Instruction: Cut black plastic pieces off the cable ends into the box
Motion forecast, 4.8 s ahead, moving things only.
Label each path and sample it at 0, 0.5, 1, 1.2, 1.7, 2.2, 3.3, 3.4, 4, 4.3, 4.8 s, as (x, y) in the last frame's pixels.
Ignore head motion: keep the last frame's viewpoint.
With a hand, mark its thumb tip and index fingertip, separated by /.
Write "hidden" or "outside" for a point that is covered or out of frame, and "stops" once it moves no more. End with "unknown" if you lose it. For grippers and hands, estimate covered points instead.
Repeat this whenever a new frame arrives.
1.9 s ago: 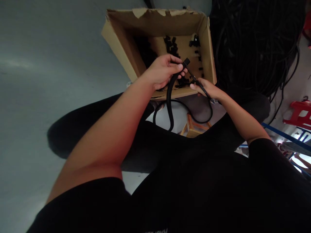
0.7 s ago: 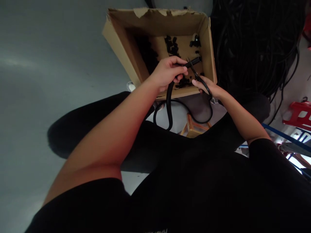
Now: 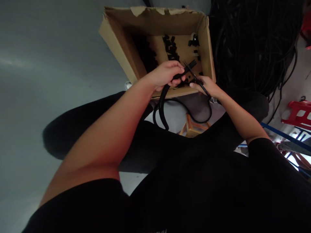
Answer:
left hand: (186, 74)/(182, 71) (188, 77)/(181, 73) (188, 72)/(180, 69) (186, 69)/(178, 69) (189, 67)/(182, 68) (187, 66)/(180, 64) (191, 66)/(182, 68) (192, 67)/(182, 68) (190, 75)/(183, 71) (189, 75)/(181, 71) (187, 79)/(181, 74)
right hand: (183, 86)/(196, 86) (183, 87)/(195, 84) (184, 85)/(192, 82) (184, 84)/(194, 83) (188, 82)/(193, 81) (184, 86)/(191, 81) (181, 86)/(192, 82) (181, 85)/(192, 82) (182, 83)/(193, 82) (182, 85)/(194, 84) (184, 86)/(195, 86)

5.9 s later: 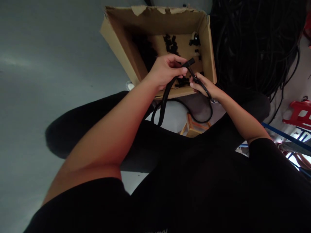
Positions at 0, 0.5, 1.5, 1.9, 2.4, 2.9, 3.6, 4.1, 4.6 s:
black cable: (166, 93) (167, 95) (162, 92) (159, 91) (166, 91) (168, 93) (163, 93) (162, 93) (160, 93)
left hand: (193, 70)/(182, 64) (191, 75)/(181, 67) (191, 74)/(185, 74) (192, 72)/(182, 73) (189, 70)/(181, 63) (196, 69)/(182, 68) (194, 70)/(183, 72) (196, 69)/(186, 77) (192, 69)/(182, 72)
right hand: (185, 84)/(190, 83) (180, 79)/(188, 81) (183, 85)/(190, 82) (185, 88)/(195, 85) (187, 86)/(192, 84) (184, 85)/(189, 83) (182, 86)/(191, 83) (185, 86)/(191, 81) (186, 85)/(194, 84)

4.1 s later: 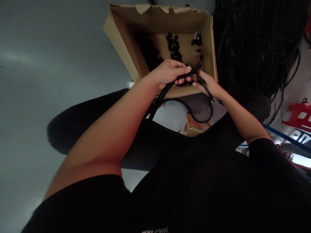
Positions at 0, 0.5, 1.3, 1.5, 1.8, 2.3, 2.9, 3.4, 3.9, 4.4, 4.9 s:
left hand: (198, 68)/(188, 76) (194, 68)/(185, 71) (194, 68)/(185, 70) (194, 68)/(186, 68) (194, 75)/(186, 72) (197, 71)/(186, 76) (194, 72)/(185, 75) (195, 69)/(184, 66) (196, 72)/(186, 66) (193, 73)/(186, 74) (193, 76)/(186, 78)
right hand: (187, 86)/(193, 81) (188, 85)/(196, 84) (187, 85)/(191, 83) (184, 82)/(192, 81) (184, 84)/(192, 82) (186, 87)/(193, 82) (189, 85)/(196, 83) (187, 86)/(190, 84) (185, 80)/(193, 81) (188, 83)/(194, 82) (188, 86)/(195, 82)

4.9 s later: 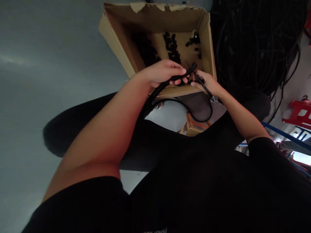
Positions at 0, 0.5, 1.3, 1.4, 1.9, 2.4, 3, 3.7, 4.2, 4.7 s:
black cable: (157, 91) (152, 90) (149, 89) (154, 89) (165, 90) (166, 91) (162, 99) (163, 96) (163, 97) (160, 92)
left hand: (191, 75)/(184, 78) (190, 71)/(184, 78) (184, 68)/(183, 73) (182, 66)/(182, 69) (189, 71)/(183, 66) (189, 71)/(185, 67) (191, 73)/(185, 69) (192, 70)/(185, 68) (192, 72)/(185, 72) (194, 72)/(186, 78)
right hand: (186, 86)/(194, 82) (189, 85)/(194, 84) (191, 88)/(192, 86) (191, 86)/(190, 83) (183, 87)/(187, 80) (183, 85)/(184, 79) (184, 85)/(188, 81) (184, 81)/(189, 80) (186, 84)/(191, 82) (186, 87)/(193, 85)

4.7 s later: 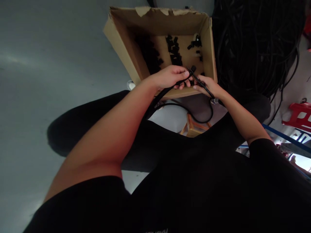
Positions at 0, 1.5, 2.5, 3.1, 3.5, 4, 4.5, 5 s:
left hand: (196, 74)/(189, 80) (193, 71)/(185, 68) (186, 64)/(180, 67) (186, 68)/(184, 64) (190, 67)/(185, 64) (190, 66)/(187, 65) (190, 66)/(186, 65) (196, 70)/(185, 68)
right hand: (188, 89)/(195, 86) (183, 84)/(192, 83) (188, 86)/(195, 86) (187, 85)/(188, 85) (187, 85)/(184, 80) (187, 86)/(184, 76) (184, 83)/(184, 77) (185, 82)/(191, 82)

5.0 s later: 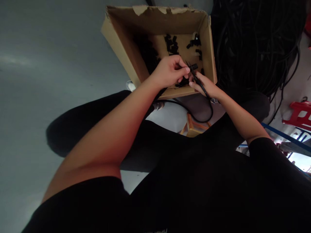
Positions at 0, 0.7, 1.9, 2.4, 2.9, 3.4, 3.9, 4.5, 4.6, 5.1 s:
left hand: (194, 70)/(183, 68) (191, 69)/(186, 78) (193, 69)/(184, 68) (194, 73)/(185, 73) (196, 70)/(186, 78) (191, 66)/(185, 76) (191, 71)/(181, 63) (195, 70)/(183, 70) (195, 69)/(183, 69) (195, 72)/(184, 72)
right hand: (184, 82)/(190, 82) (189, 86)/(194, 84) (186, 82)/(188, 82) (186, 84)/(188, 81) (190, 83)/(191, 81) (191, 86)/(193, 83) (187, 87)/(187, 80) (187, 87)/(185, 77) (186, 86)/(185, 77) (184, 84)/(187, 80)

